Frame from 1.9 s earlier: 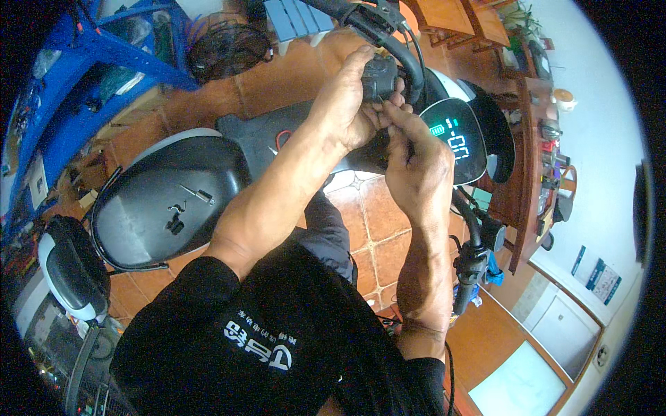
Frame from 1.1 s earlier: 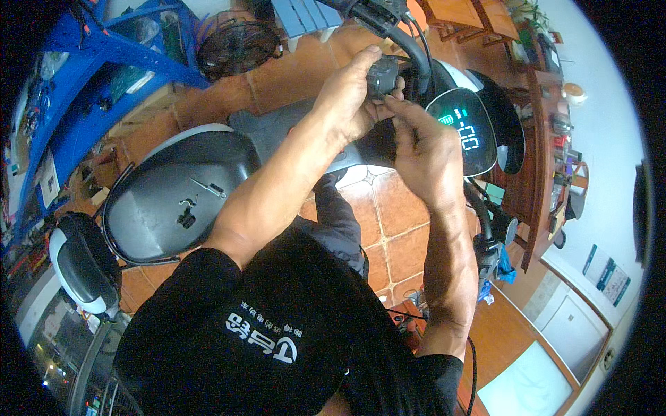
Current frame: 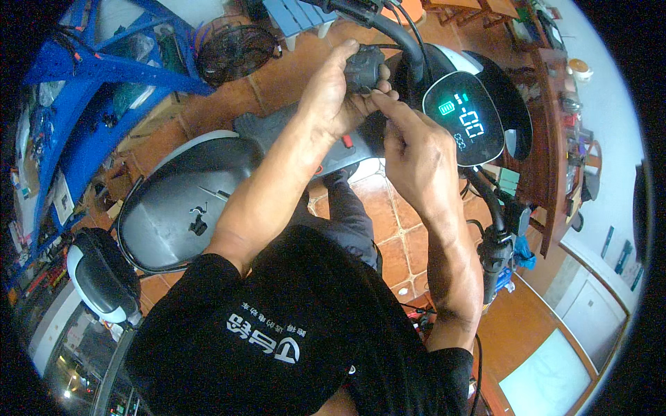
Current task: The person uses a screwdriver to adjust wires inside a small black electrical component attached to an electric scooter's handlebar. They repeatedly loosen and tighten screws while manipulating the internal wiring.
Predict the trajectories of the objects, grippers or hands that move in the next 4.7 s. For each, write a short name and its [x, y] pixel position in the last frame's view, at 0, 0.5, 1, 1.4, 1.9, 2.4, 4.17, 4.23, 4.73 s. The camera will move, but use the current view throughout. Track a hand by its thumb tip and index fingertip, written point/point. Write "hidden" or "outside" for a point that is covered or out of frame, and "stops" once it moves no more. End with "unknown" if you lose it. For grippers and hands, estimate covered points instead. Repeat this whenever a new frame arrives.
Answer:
left hand: [349, 39]/[378, 55] [352, 39]/[382, 56] [359, 52]/[376, 67] [350, 54]/[375, 70] [349, 49]/[376, 66] [348, 47]/[377, 64] [357, 49]/[377, 65] [355, 51]/[373, 64] [346, 49]/[370, 65]
right hand: [396, 123]/[380, 98] [395, 129]/[384, 99] [393, 130]/[378, 109] [385, 130]/[370, 110] [393, 134]/[380, 107] [398, 136]/[387, 104] [401, 127]/[386, 100] [399, 127]/[387, 102] [393, 120]/[376, 101]

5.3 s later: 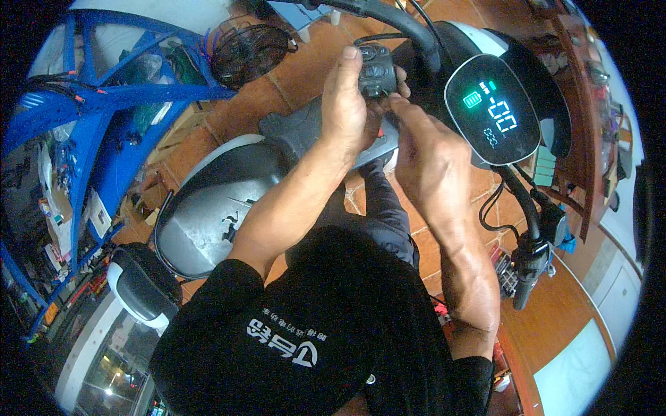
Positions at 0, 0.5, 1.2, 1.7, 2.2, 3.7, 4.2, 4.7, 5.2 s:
black handlebar switch housing: [377, 71] [373, 73] [350, 79] [339, 76] [333, 73] [338, 76] [337, 77] stops
slim metal screwdriver tool: [387, 97] [377, 95] [389, 102] [386, 111] stops
left hand: [341, 48]/[384, 59] [344, 50]/[375, 60] [321, 47]/[366, 56] [289, 52]/[337, 53] [277, 51]/[326, 43] [289, 50]/[329, 51] [275, 51]/[323, 51] [274, 50]/[336, 52] [276, 52]/[330, 49]
right hand: [408, 129]/[398, 103] [411, 119]/[392, 101] [366, 116]/[375, 91] [346, 130]/[350, 100] [381, 120]/[372, 105] [379, 118]/[375, 113] [375, 115]/[372, 110] [384, 116]/[370, 110] [382, 117]/[368, 110]

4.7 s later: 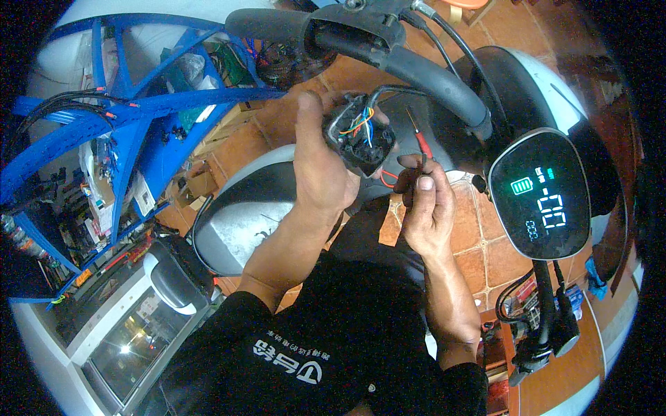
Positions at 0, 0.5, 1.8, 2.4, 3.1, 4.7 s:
black handlebar switch housing: [360, 134] [357, 137] [365, 134] [368, 131] [373, 132] [374, 132]
slim metal screwdriver tool: [423, 171] [419, 173] [410, 162] [415, 156] [419, 159] [425, 154]
left hand: [287, 99]/[364, 98] [289, 104]/[357, 94] [329, 130]/[354, 94] [330, 122]/[369, 98] [336, 125]/[375, 104] [363, 162]/[363, 104]
right hand: [418, 176]/[405, 163] [416, 177]/[403, 163] [385, 155]/[384, 147] [389, 150]/[390, 138] [397, 150]/[398, 139] [399, 140]/[404, 132]

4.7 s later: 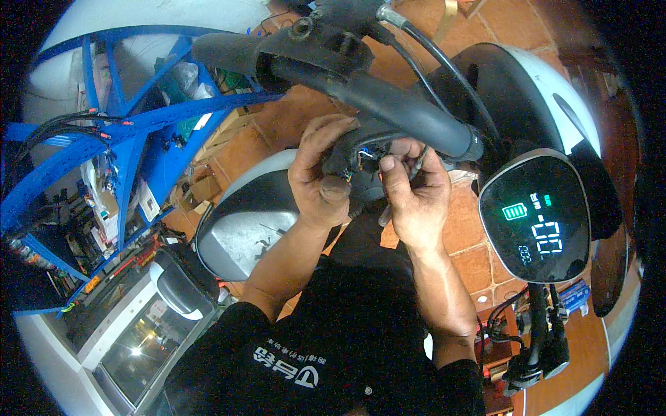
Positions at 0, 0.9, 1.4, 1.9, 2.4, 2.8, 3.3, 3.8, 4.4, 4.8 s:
black handlebar switch housing: [356, 154] [358, 155] [360, 155] [361, 155] [361, 157] [362, 155] [360, 154] [365, 157] [360, 166] [360, 167]
slim metal screwdriver tool: [412, 173] [413, 173] [415, 171] [417, 170] [417, 172] [420, 172] [411, 176] [403, 179] [397, 186] [393, 183]
left hand: [339, 194]/[345, 122] [365, 193]/[344, 124] [337, 192]/[341, 128] [336, 191]/[338, 124] [331, 194]/[337, 125] [321, 182]/[344, 124] [314, 165]/[341, 128] [308, 154]/[347, 126] [306, 165]/[344, 126] [308, 175]/[338, 123]
right hand: [385, 159]/[390, 150] [374, 168]/[386, 146] [369, 163]/[389, 155] [369, 165]/[394, 168] [368, 164]/[388, 164] [369, 164]/[393, 162] [368, 163]/[389, 161] [401, 180]/[401, 149] [396, 194]/[397, 167] [390, 190]/[389, 168]

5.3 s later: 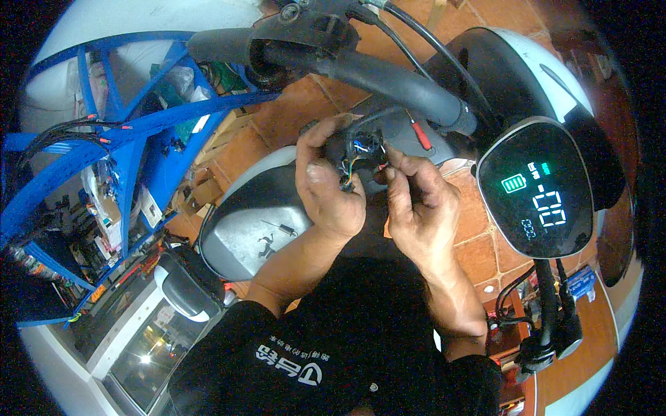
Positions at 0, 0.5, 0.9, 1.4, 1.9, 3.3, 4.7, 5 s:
black handlebar switch housing: [356, 153] [352, 149] [359, 145] [356, 151] [362, 148] [365, 149] [363, 148] [370, 146]
slim metal screwdriver tool: [388, 164] [387, 163] [403, 160] [411, 175] [418, 177] [389, 162] [394, 158] [397, 151]
left hand: [303, 170]/[337, 120] [300, 164]/[338, 120] [292, 141]/[341, 110] [293, 146]/[348, 117] [297, 114]/[359, 101] [324, 140]/[342, 118] [331, 151]/[346, 123] [333, 152]/[346, 121]
right hand: [391, 174]/[387, 154] [393, 173]/[388, 153] [401, 167]/[402, 154] [391, 174]/[397, 164] [384, 173]/[396, 173] [385, 172]/[389, 169] [396, 167]/[402, 160] [394, 162]/[401, 156]

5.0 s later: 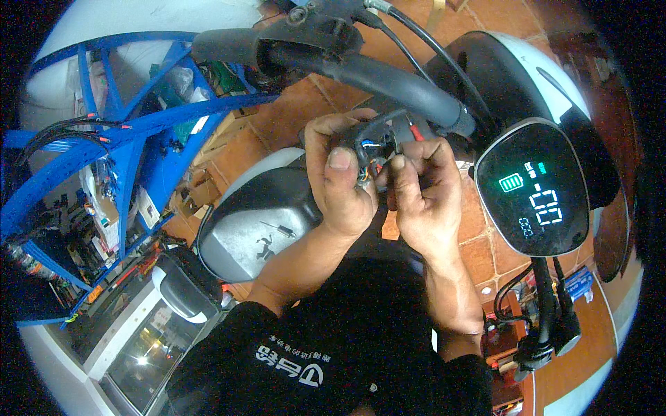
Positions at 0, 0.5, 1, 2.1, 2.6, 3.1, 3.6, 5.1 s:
black handlebar switch housing: [370, 146] [363, 151] [364, 146] [366, 145] [365, 145] [366, 146] [362, 139] [360, 156]
slim metal screwdriver tool: [396, 152] [393, 154] [392, 150] [394, 152] [423, 160] [427, 159] [421, 150] [430, 191]
left hand: [334, 152]/[347, 121] [317, 143]/[343, 122] [335, 148]/[350, 120] [324, 133]/[355, 116] [315, 134]/[353, 117] [326, 136]/[364, 117] [326, 132]/[352, 113] [330, 111]/[378, 111]
right hand: [394, 162]/[401, 156] [392, 162]/[399, 161] [392, 159]/[399, 158] [401, 162]/[407, 157] [381, 160]/[392, 140] [382, 155]/[395, 137] [377, 148]/[387, 137] [383, 181]/[395, 150]

